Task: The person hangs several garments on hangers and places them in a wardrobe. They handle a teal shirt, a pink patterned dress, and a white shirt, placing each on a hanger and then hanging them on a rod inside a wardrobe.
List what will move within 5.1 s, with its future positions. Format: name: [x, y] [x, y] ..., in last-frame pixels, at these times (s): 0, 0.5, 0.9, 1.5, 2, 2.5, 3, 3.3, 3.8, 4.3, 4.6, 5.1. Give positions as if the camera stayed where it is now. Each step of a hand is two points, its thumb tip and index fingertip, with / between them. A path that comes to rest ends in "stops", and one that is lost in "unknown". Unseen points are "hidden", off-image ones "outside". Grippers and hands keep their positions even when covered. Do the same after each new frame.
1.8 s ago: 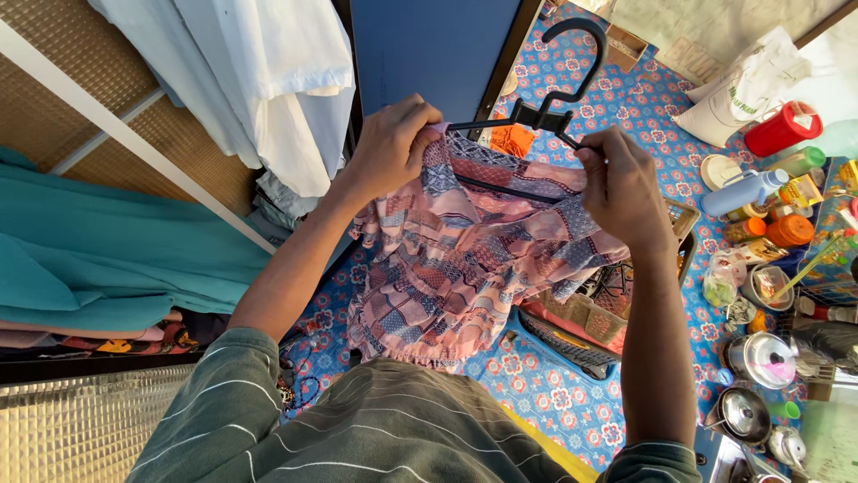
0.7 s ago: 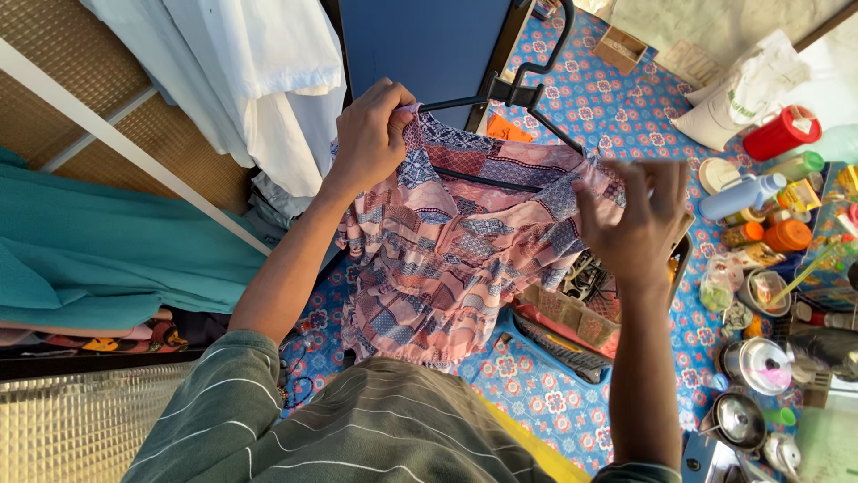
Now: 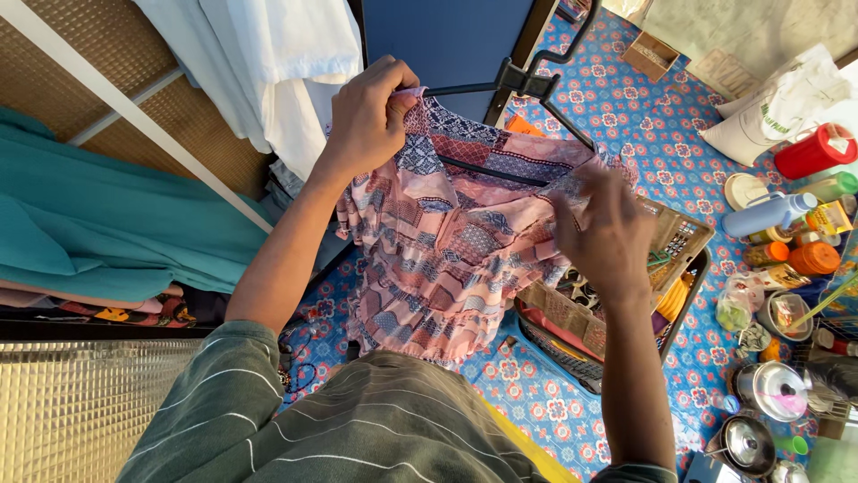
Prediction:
pink patchwork dress: [453, 241] [448, 239] [466, 200] [463, 210] [460, 228] [474, 251] [495, 251] [503, 252] [521, 257] [438, 267] [359, 280] [240, 283]
black plastic hanger: [516, 107] [518, 118] [566, 59] [577, 93] [580, 129] [615, 162] [661, 177] [697, 200] [689, 214] [517, 174] [367, 149] [108, 136]
left hand: [410, 87]/[407, 89] [416, 74]/[414, 74] [463, 198]/[447, 186] [442, 219]/[438, 210] [391, 68]/[383, 31] [387, 171]/[396, 144] [420, 184]/[416, 162] [401, 137]/[402, 132] [447, 156]/[443, 127] [345, 172]/[289, 120] [227, 184]/[152, 141] [125, 206]/[36, 172]
right hand: [553, 186]/[583, 170] [560, 148]/[572, 160] [612, 92]/[621, 129] [611, 146]/[613, 172] [615, 177]/[619, 197] [650, 202]/[647, 215] [689, 212]/[681, 227] [723, 238]/[716, 255] [716, 262]/[716, 281] [582, 229]/[582, 239] [449, 210]/[443, 221] [226, 208]/[241, 230]

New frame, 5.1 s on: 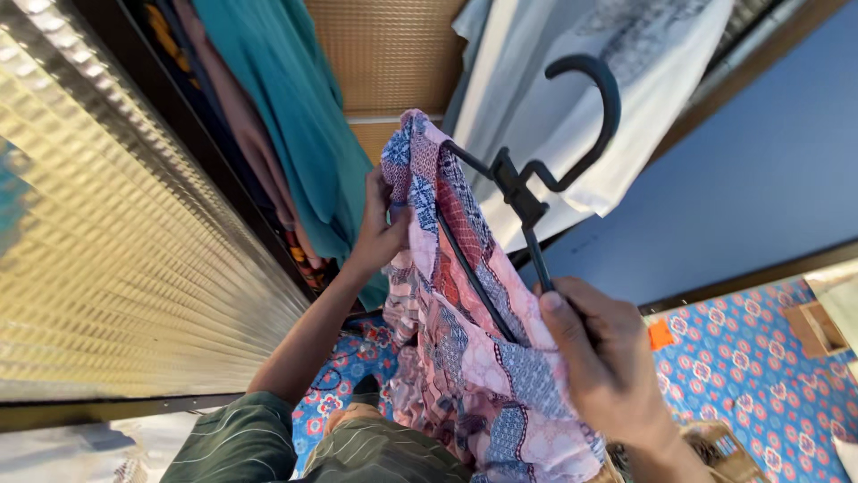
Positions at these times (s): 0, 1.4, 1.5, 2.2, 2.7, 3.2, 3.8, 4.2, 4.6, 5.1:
pink patchwork dress: [463, 329] [341, 86] [344, 89] [318, 160] [317, 114] [336, 146] [340, 143] [345, 148] [342, 139] [336, 132]
black plastic hanger: [507, 204] outside outside outside outside hidden hidden hidden hidden hidden
left hand: [409, 208]/[391, 158] [214, 57]/[188, 17] [205, 54]/[182, 17] [245, 113]/[226, 90] [286, 126]/[249, 103] [263, 125]/[257, 122] [262, 125]/[261, 126] [273, 147]/[271, 141] [282, 170]/[258, 158] [259, 159]/[238, 143]
right hand: [548, 303]/[534, 317] outside outside outside [357, 132]/[360, 140] [349, 219]/[327, 223] [369, 167]/[369, 174] [374, 149]/[376, 156] [360, 118]/[365, 125] [370, 159]/[379, 164]

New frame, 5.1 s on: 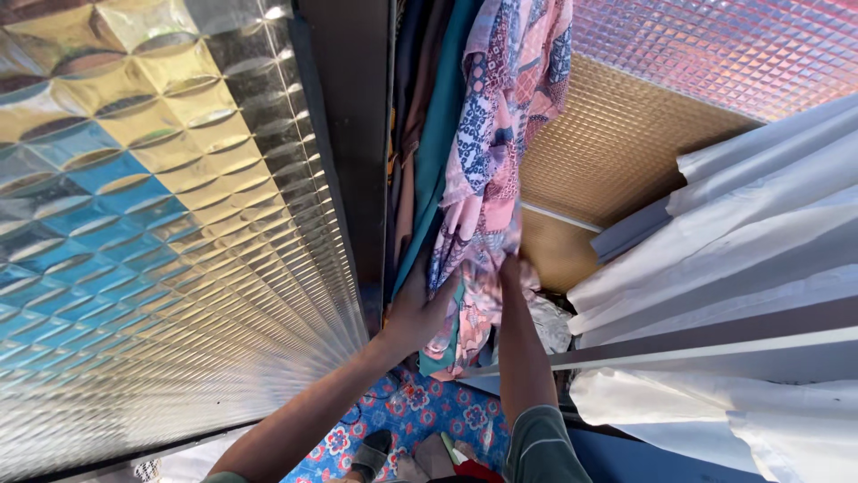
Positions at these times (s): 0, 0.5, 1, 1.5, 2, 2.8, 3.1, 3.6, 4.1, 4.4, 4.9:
pink patchwork dress: [493, 181] [483, 170] [433, 252] stops
left hand: [455, 274]/[439, 237] [476, 338]/[454, 305] [496, 298]/[501, 266] outside outside outside outside outside outside outside outside
right hand: [526, 249]/[527, 249] [509, 234]/[511, 225] [513, 331]/[506, 306] outside outside outside outside outside outside outside outside

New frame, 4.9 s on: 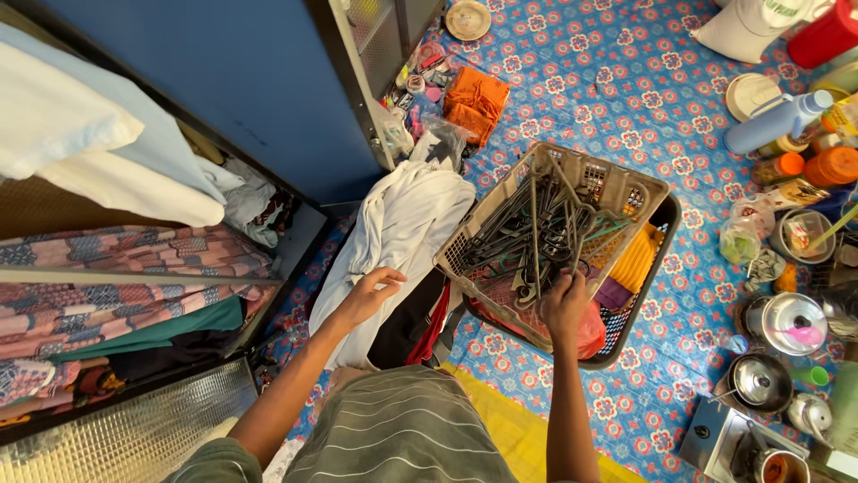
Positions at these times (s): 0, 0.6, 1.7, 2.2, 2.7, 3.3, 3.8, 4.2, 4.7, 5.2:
black plastic hanger: hidden hidden [511, 231] [507, 226] [510, 246] [441, 284] [341, 311] [386, 347] [406, 317] [427, 324]
beige hanger: [576, 228] [601, 249] [598, 244] hidden hidden hidden hidden hidden hidden hidden
left hand: [398, 288]/[406, 282] [408, 297]/[415, 292] [401, 316]/[407, 311] [402, 315]/[409, 309] [406, 318]/[411, 316] [372, 285]/[386, 292] [322, 297]/[328, 295] [330, 302]/[335, 280] [336, 302]/[351, 278] [334, 294]/[337, 275]
right hand: [567, 274]/[564, 271] [574, 252]/[564, 249] [486, 241]/[496, 243] [502, 244]/[512, 238] [511, 274]/[524, 273] [453, 318]/[465, 323] [368, 343]/[366, 329] [378, 358]/[374, 357] [404, 357]/[404, 359] [416, 355]/[418, 357]

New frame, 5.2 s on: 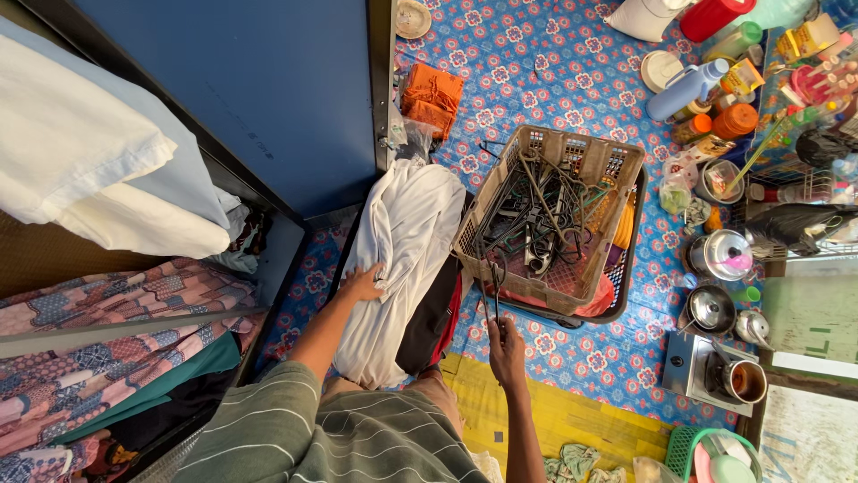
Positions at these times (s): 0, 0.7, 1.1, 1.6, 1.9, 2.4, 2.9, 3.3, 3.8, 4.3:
black plastic hanger: [492, 293] [465, 332] [463, 354] [436, 275] [448, 238] [516, 237] [631, 245] [607, 243] [588, 242] [395, 190]
white garment with ruffled trim: [399, 262] [399, 262] [392, 269] [380, 294] [392, 296] [420, 312] [462, 320] [462, 256] [391, 269] [371, 278]
left hand: [379, 287]/[377, 269] [368, 297]/[375, 281] [371, 271]/[371, 270] [348, 383]/[362, 377] [333, 395]/[352, 381] [375, 290]/[384, 285] [352, 327]/[345, 320] [236, 189]/[209, 150] [264, 237]/[253, 197] [284, 245]/[294, 219]
right hand: [490, 322]/[489, 325] [463, 355]/[461, 359] [463, 369]/[462, 374] [401, 286]/[423, 284] [425, 275]/[439, 275] [469, 347]/[490, 326] [559, 369]/[588, 364] [686, 344]/[705, 332] [523, 284]/[536, 283] [365, 283]/[394, 266]

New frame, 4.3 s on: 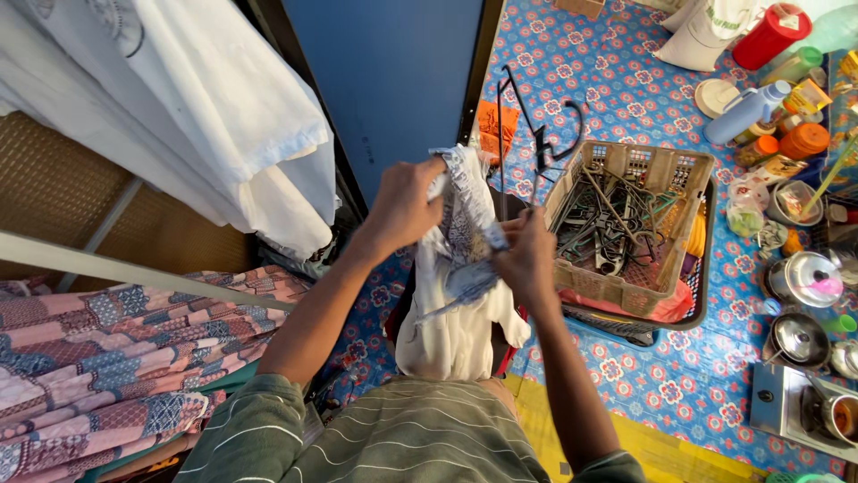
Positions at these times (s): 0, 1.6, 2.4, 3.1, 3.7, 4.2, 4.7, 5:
black plastic hanger: [526, 154] outside [727, 156] [598, 221] [526, 198] [535, 238] [545, 234] [572, 229]
white garment with ruffled trim: [456, 268] [492, 180] [516, 264] [532, 272] [462, 242] [467, 212] [471, 236] [490, 234]
right hand: [491, 239]/[520, 222] [750, 75]/[795, 58] [720, 226]/[715, 238] [662, 274]/[649, 267] [536, 226]/[536, 244] [532, 262]/[524, 259] [548, 258]/[533, 251] [575, 251]/[558, 246]

